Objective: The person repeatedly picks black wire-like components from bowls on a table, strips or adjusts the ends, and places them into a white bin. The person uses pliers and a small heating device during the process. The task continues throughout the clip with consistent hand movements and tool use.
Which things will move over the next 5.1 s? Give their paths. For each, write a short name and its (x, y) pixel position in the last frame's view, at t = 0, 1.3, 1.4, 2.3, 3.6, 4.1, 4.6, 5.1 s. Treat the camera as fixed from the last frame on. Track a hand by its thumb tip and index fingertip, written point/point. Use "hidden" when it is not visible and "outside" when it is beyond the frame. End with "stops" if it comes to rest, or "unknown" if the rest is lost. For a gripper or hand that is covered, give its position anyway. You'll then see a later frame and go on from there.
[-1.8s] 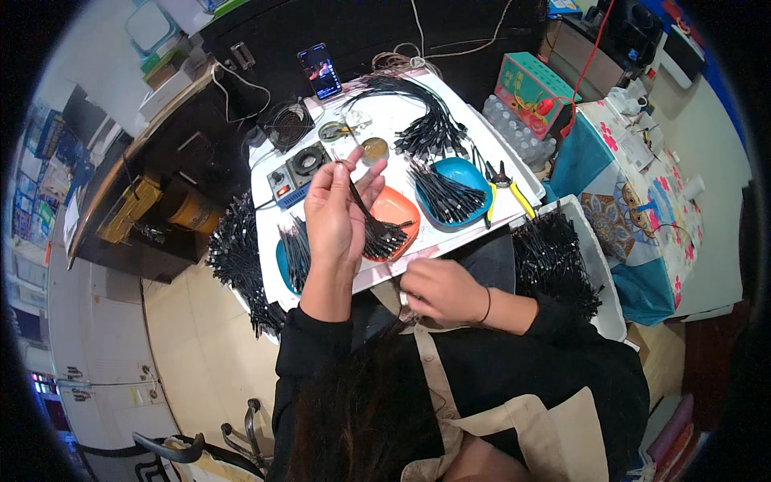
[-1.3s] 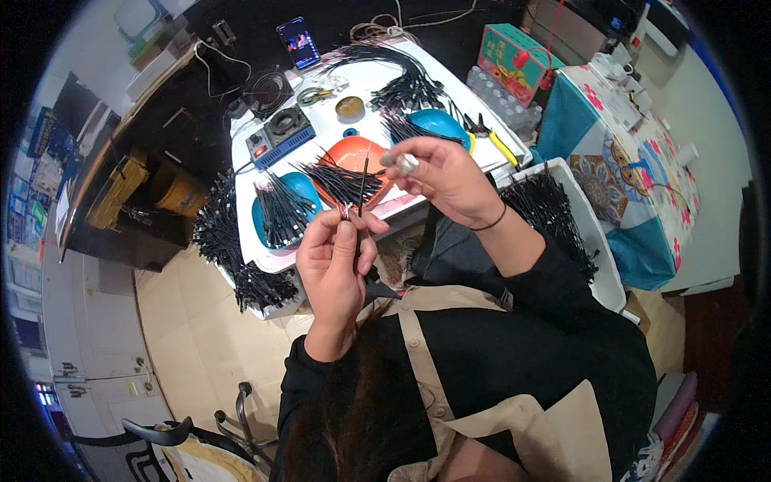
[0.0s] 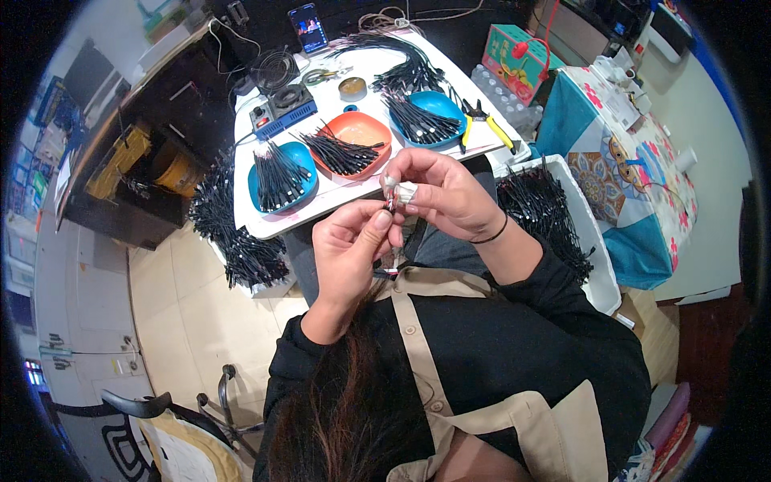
black multi-lead cable bundle: (392, 214) (392, 222) (392, 225) (389, 222) (399, 230) (399, 229) (379, 229) (378, 220)
yellow-handled wire strippers: (479, 120) (479, 120) (479, 120) (473, 122) (459, 253) (461, 251) (540, 138) (482, 121)
left hand: (383, 211)/(395, 209) (383, 219)/(392, 216) (383, 220)/(392, 217) (389, 218)/(380, 210) (400, 233)/(400, 231) (399, 231)/(398, 229) (381, 225)/(381, 220) (365, 211)/(387, 204)
right hand: (410, 194)/(391, 178) (419, 226)/(413, 215) (417, 245)/(415, 233) (459, 149)/(490, 125) (482, 287)/(447, 256) (472, 279)/(456, 255) (532, 150)/(530, 139) (479, 132)/(495, 103)

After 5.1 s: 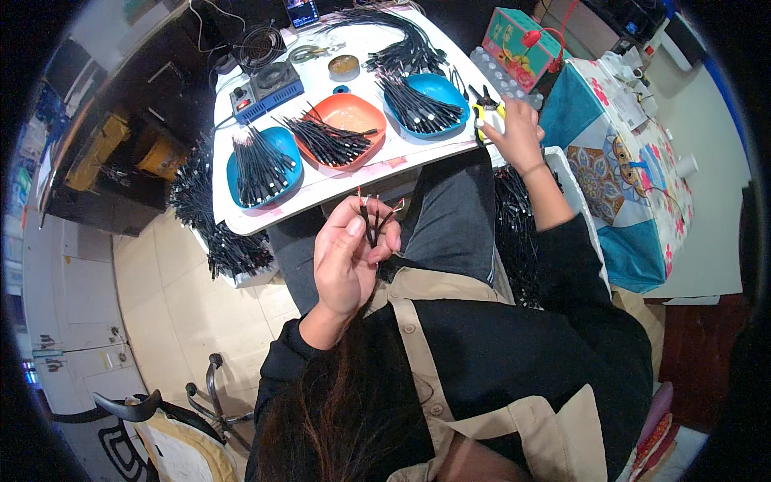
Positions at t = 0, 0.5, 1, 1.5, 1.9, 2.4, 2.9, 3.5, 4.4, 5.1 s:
black multi-lead cable bundle: (371, 227) (393, 234) (411, 242) (413, 245) (416, 246) (420, 253) (418, 249) (412, 241) (415, 253) (416, 240)
left hand: (356, 217)/(382, 208) (387, 237)/(403, 233) (401, 246)/(421, 251) (402, 245)/(419, 256) (411, 255)/(426, 250) (412, 262)/(424, 254) (412, 255)/(426, 254) (410, 249)/(421, 244) (408, 257)/(419, 260) (411, 250)/(410, 244)
right hand: (482, 122)/(501, 92) (427, 230)/(418, 210) (435, 235)/(419, 216) (431, 240)/(422, 230) (433, 242)/(421, 233) (438, 242)/(417, 230) (428, 240)/(405, 214) (424, 218)/(401, 204) (444, 249)/(428, 233) (436, 237)/(430, 225)

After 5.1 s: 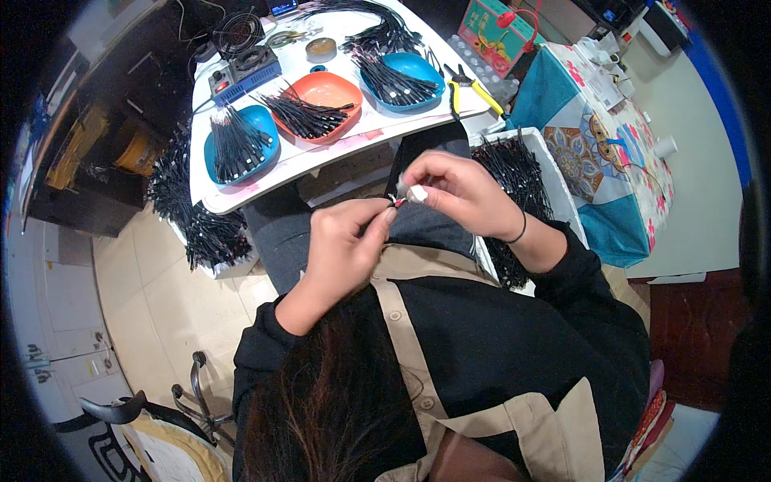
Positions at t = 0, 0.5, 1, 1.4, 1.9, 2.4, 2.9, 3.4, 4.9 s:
black multi-lead cable bundle: (395, 204) (394, 204) (382, 208) (386, 210) (384, 222) (387, 227) (384, 224) (390, 226) (344, 77)
left hand: (391, 214)/(389, 209) (391, 222)/(395, 206) (377, 217)/(387, 216) (379, 223)/(380, 215) (377, 227)/(384, 219) (372, 232)/(381, 223) (381, 222)/(386, 216) (381, 226)/(383, 218) (334, 80)/(340, 75)
right hand: (415, 200)/(408, 188) (411, 201)/(416, 196) (415, 206)/(401, 185) (409, 215)/(401, 197) (402, 220)/(400, 204) (408, 223)/(404, 205) (403, 216)/(394, 216) (400, 219)/(394, 226) (362, 69)/(356, 65)

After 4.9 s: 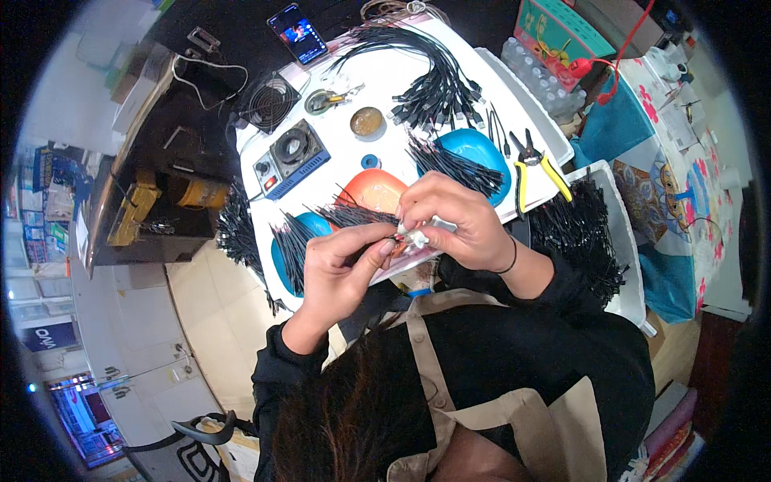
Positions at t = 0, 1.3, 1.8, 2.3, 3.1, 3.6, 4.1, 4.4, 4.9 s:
black multi-lead cable bundle: (398, 241) (322, 194) (289, 217) (270, 269) (278, 285) (490, 269) (561, 213) (549, 192) hidden
left hand: (388, 243)/(393, 231) (350, 128)/(356, 125) (318, 137)/(316, 133) (277, 155)/(277, 148) (278, 145)/(272, 144) (487, 262)/(484, 215) (454, 294)/(460, 289) (458, 290)/(462, 286) (464, 289)/(468, 285)
right hand: (416, 233)/(409, 225) (454, 215)/(444, 203) (460, 217)/(450, 208) (448, 233)/(437, 226) (451, 236)/(441, 222) (501, 302)/(497, 284) (568, 209)/(575, 211) (546, 203)/(555, 200) (597, 216)/(604, 200)

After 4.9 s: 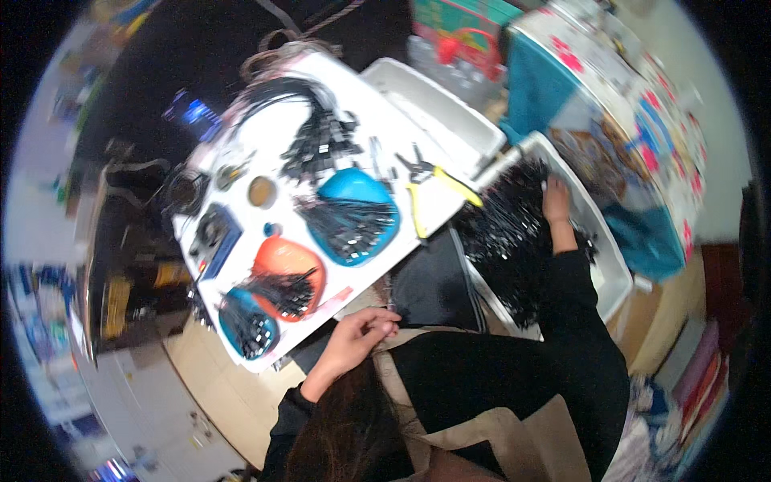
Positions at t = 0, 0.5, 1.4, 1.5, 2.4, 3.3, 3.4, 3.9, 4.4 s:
short black cable: hidden hidden (245, 296) (243, 298) (232, 328) (244, 332) (232, 322) (240, 316) (250, 314)
short black cable: hidden hidden hidden hidden hidden hidden hidden (265, 260) (262, 322)
left hand: (390, 325)/(396, 319) (274, 329)/(278, 325) (237, 295)/(237, 300) (235, 297)/(235, 301) (228, 331)/(235, 322) (237, 331)/(240, 322) (234, 329)/(236, 320) (238, 320)/(240, 311) (236, 310)/(236, 295)
right hand: (548, 193)/(551, 173) (572, 175)/(566, 172) (275, 257)/(279, 252) (276, 256)/(278, 251) (229, 309)/(220, 302) (254, 283)/(255, 282) (268, 257)/(271, 253) (275, 262)/(276, 257) (262, 317)/(264, 309)

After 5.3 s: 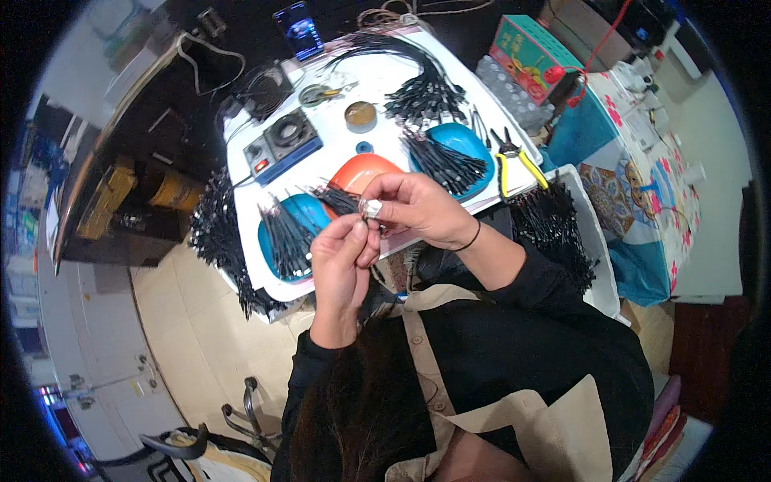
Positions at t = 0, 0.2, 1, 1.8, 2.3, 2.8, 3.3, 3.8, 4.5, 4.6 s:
short black cable: (365, 224) (380, 228) (369, 210) (375, 209) (379, 210) (386, 218) (396, 231) (382, 223) (335, 205) (339, 204)
short black cable: (365, 224) (380, 228) (369, 210) (375, 209) (379, 210) (386, 218) (396, 231) (382, 223) (335, 205) (339, 204)
short black cable: hidden hidden (436, 123) (387, 219) (382, 207) (386, 218) (396, 231) (382, 223) (335, 205) (339, 204)
left hand: (361, 223)/(373, 218) (377, 230)/(383, 223) (366, 207)/(371, 197) (369, 198)/(373, 183) (377, 205)/(383, 196) (380, 218)/(392, 218) (391, 234)/(403, 225) (376, 229)/(385, 221) (333, 213)/(343, 209) (337, 212)/(347, 208)
right hand: (374, 206)/(364, 204) (387, 208)/(378, 211) (443, 115)/(443, 104) (389, 213)/(392, 205) (399, 193)/(393, 183) (395, 202)/(384, 196) (402, 214)/(390, 215) (397, 170)/(380, 162) (624, 233)/(560, 268) (632, 219)/(572, 252)

